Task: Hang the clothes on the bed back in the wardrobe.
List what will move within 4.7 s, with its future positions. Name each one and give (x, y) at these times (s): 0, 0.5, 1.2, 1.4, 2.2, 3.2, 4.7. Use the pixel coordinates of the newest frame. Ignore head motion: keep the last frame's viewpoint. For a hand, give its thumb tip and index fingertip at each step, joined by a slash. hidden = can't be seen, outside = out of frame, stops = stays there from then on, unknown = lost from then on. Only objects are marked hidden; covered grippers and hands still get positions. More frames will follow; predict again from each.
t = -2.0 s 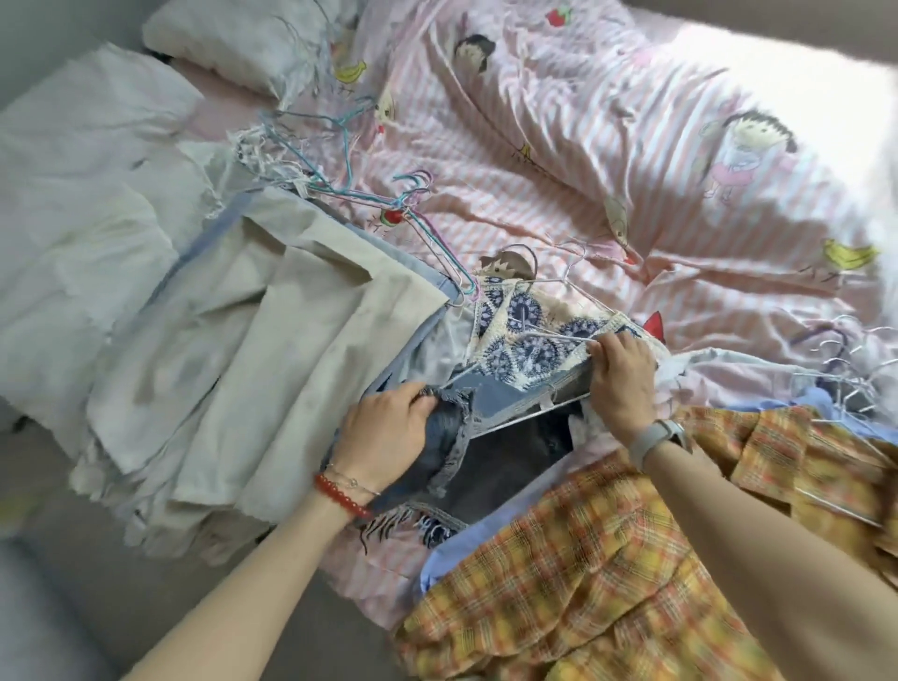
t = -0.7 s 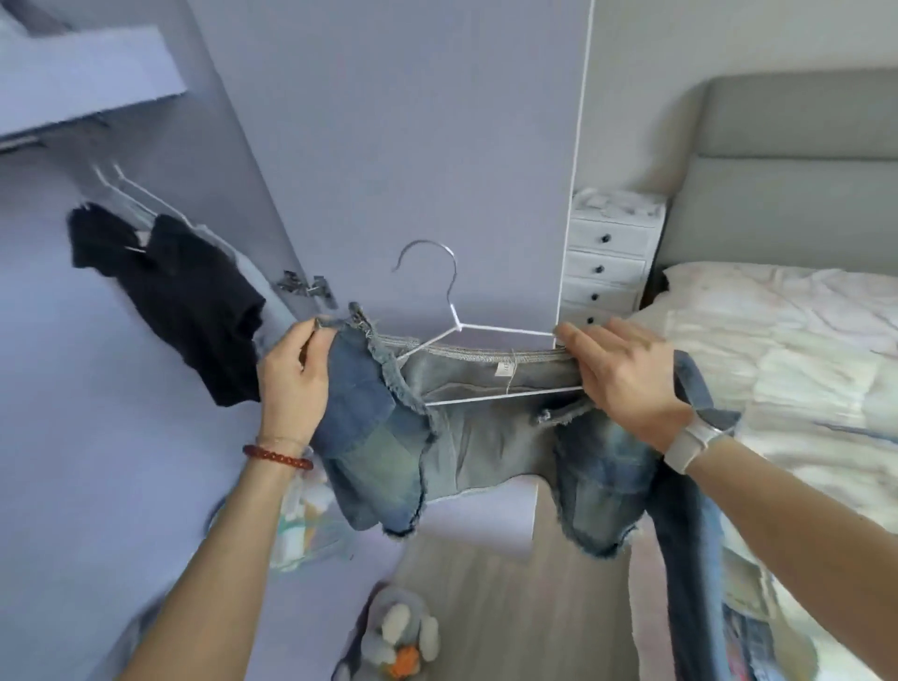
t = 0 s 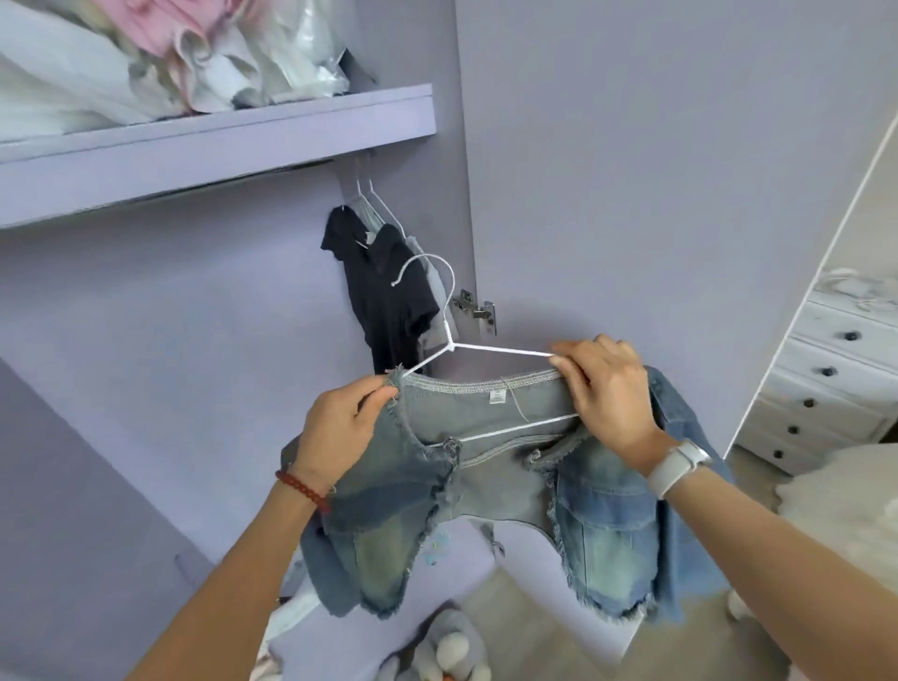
cropped denim jacket on hanger: (498, 477) (376, 520) (310, 520) (319, 502) (403, 345) (403, 353) (403, 353)
left hand: (386, 386)/(388, 407) (278, 432)/(281, 437) (133, 474)/(146, 469) (134, 452)/(146, 452) (277, 213)/(254, 151) (371, 338)/(363, 306) unknown
right hand: (556, 349)/(553, 349) (484, 388)/(484, 382) (374, 395)/(362, 367) (354, 380)/(348, 370) (387, 243)/(387, 246) (447, 334)/(446, 315) unknown

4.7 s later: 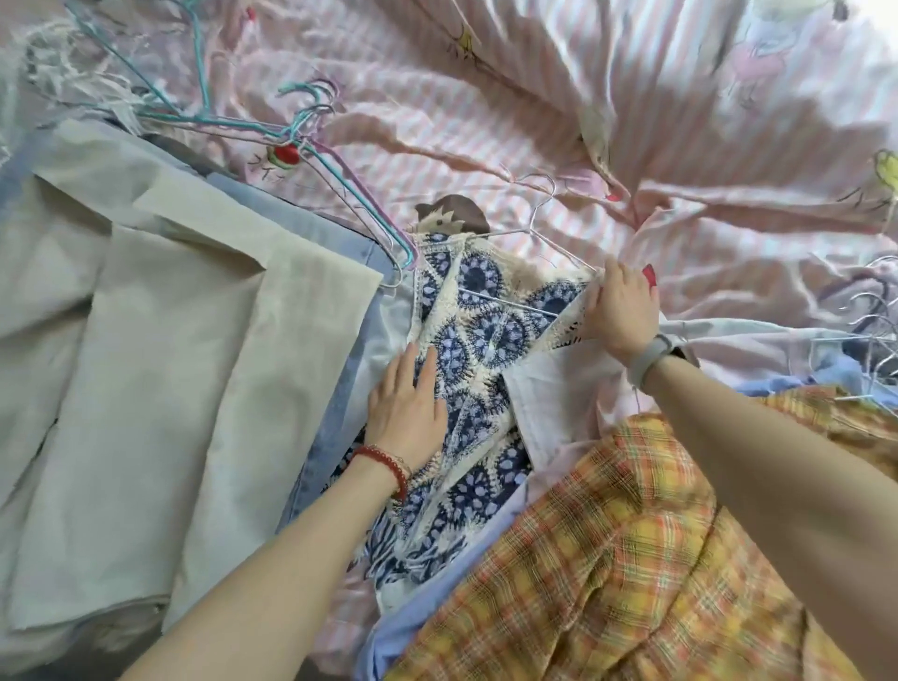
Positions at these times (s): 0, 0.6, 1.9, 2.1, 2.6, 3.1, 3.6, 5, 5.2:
cream and navy crochet cardigan on hanger: (470, 386) (484, 386) (363, 500) (62, 680) hidden hidden hidden hidden hidden
left hand: (441, 390)/(429, 338) (492, 388)/(500, 361) (132, 506)/(170, 510) outside unknown
right hand: (601, 286)/(609, 267) (637, 306)/(627, 312) (391, 265)/(440, 281) outside/(42, 347) unknown

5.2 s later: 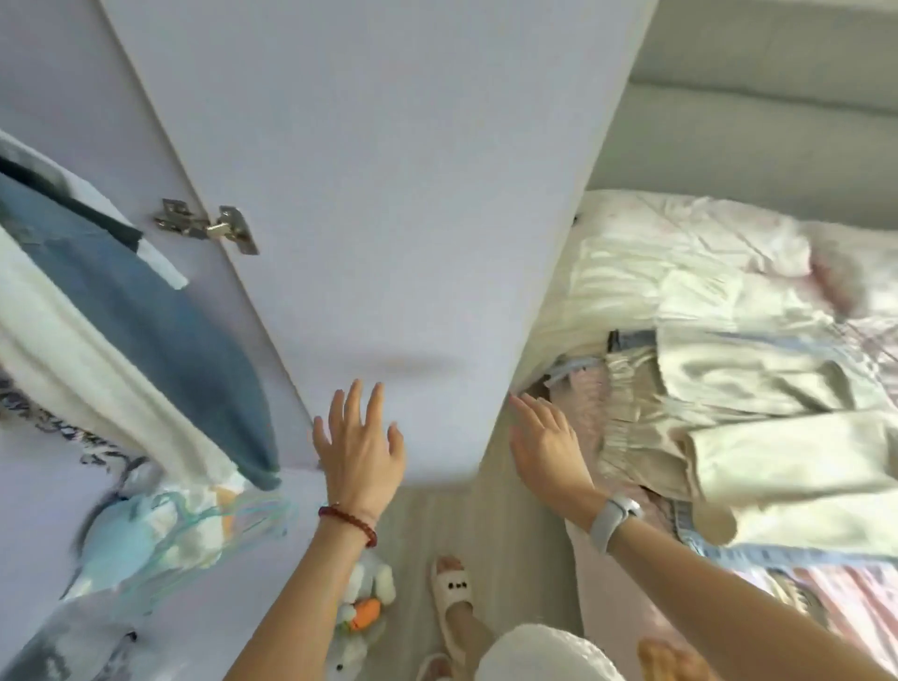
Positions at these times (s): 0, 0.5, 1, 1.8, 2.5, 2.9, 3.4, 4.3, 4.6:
yellow plaid shirt on hanger: (671, 660) (671, 660) (671, 660) outside outside (766, 575) (421, 457) (164, 519) (124, 508)
left hand: (390, 430)/(376, 390) (793, 547)/(801, 511) outside outside outside (810, 400)/(798, 389) (342, 365)/(325, 346) outside unknown
right hand: (514, 426)/(515, 392) outside outside outside outside outside (515, 444)/(481, 390) (204, 330)/(187, 331) (21, 276)/(27, 290)

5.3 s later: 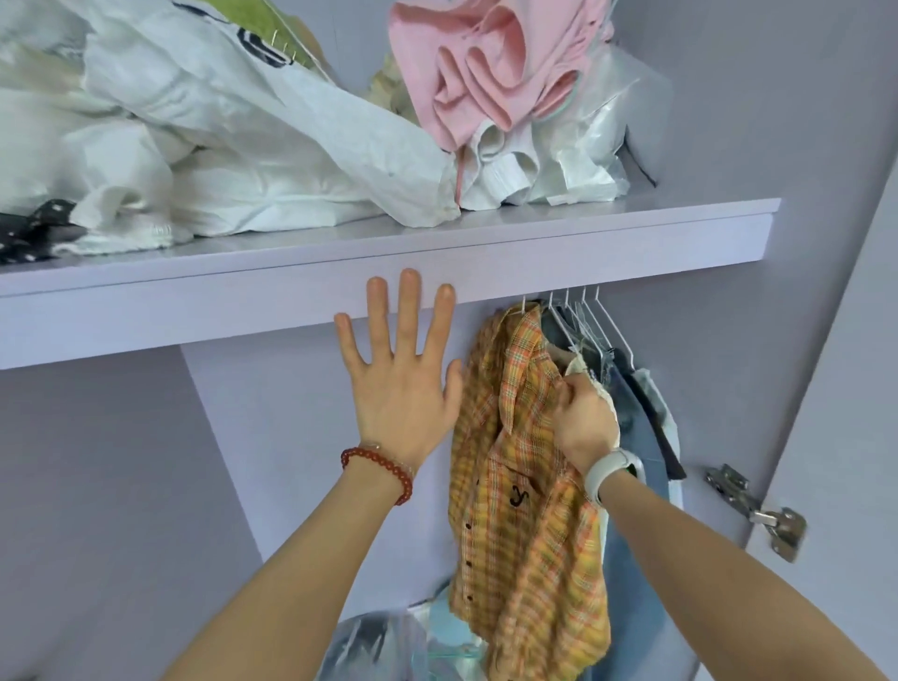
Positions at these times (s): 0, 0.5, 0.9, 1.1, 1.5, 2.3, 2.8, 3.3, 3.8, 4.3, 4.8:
yellow plaid shirt on hanger: (526, 506) (541, 434) stops
left hand: (450, 354)/(437, 283) (551, 518)/(549, 469) outside unknown
right hand: (566, 381)/(562, 385) (681, 576)/(685, 537) outside unknown

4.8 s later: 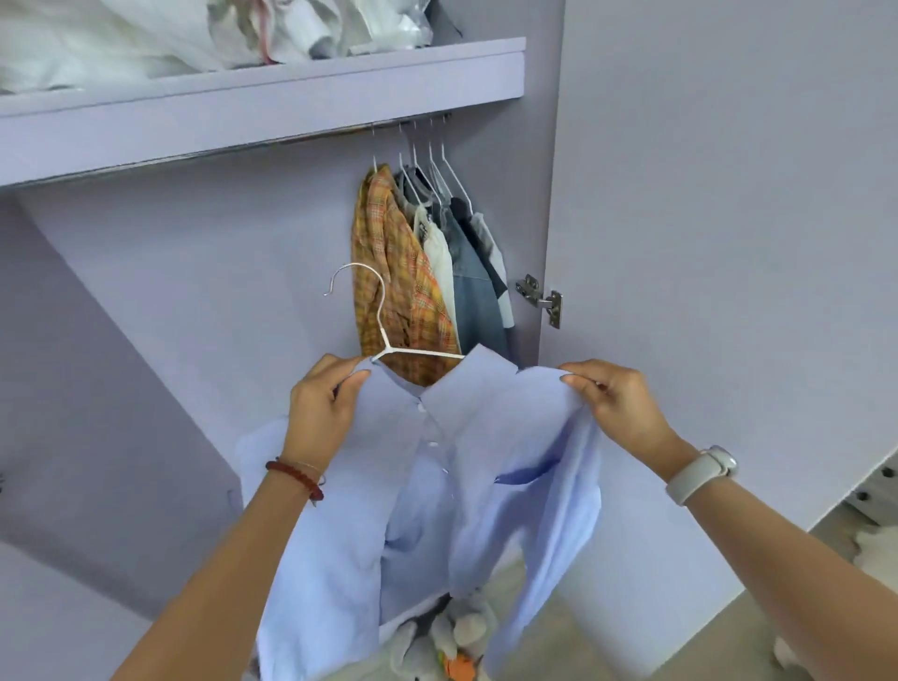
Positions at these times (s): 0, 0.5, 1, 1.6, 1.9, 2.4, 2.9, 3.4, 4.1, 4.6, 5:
light blue collared shirt on hanger: (428, 498) (368, 479) (312, 453) (312, 422) (336, 353) (356, 323) (376, 333) stops
left hand: (356, 369)/(366, 365) (260, 358)/(269, 347) (197, 346)/(203, 336) (210, 285)/(173, 243) (242, 201)/(215, 128) (260, 192)/(223, 116) (387, 334)/(384, 293) (668, 637)/(690, 604) unknown
right hand: (567, 378)/(553, 376) (493, 350)/(489, 353) (427, 325)/(422, 308) (383, 300)/(376, 309) (391, 253)/(387, 265) (379, 237)/(381, 241) (457, 334)/(462, 320) outside unknown

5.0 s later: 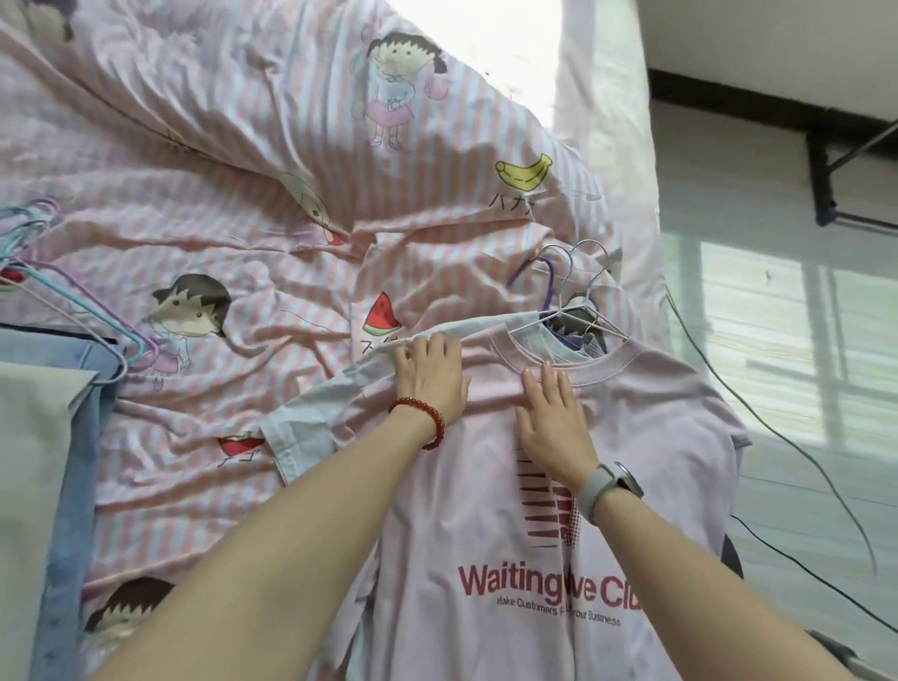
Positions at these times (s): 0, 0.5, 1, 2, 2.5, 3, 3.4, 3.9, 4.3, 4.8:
pink printed T-shirt on hanger: (540, 534) (524, 554) outside hidden hidden hidden hidden hidden hidden hidden
left hand: (466, 365)/(452, 339) (320, 493)/(325, 499) outside unknown
right hand: (522, 405)/(527, 366) (508, 408)/(517, 360) outside/(82, 665) unknown

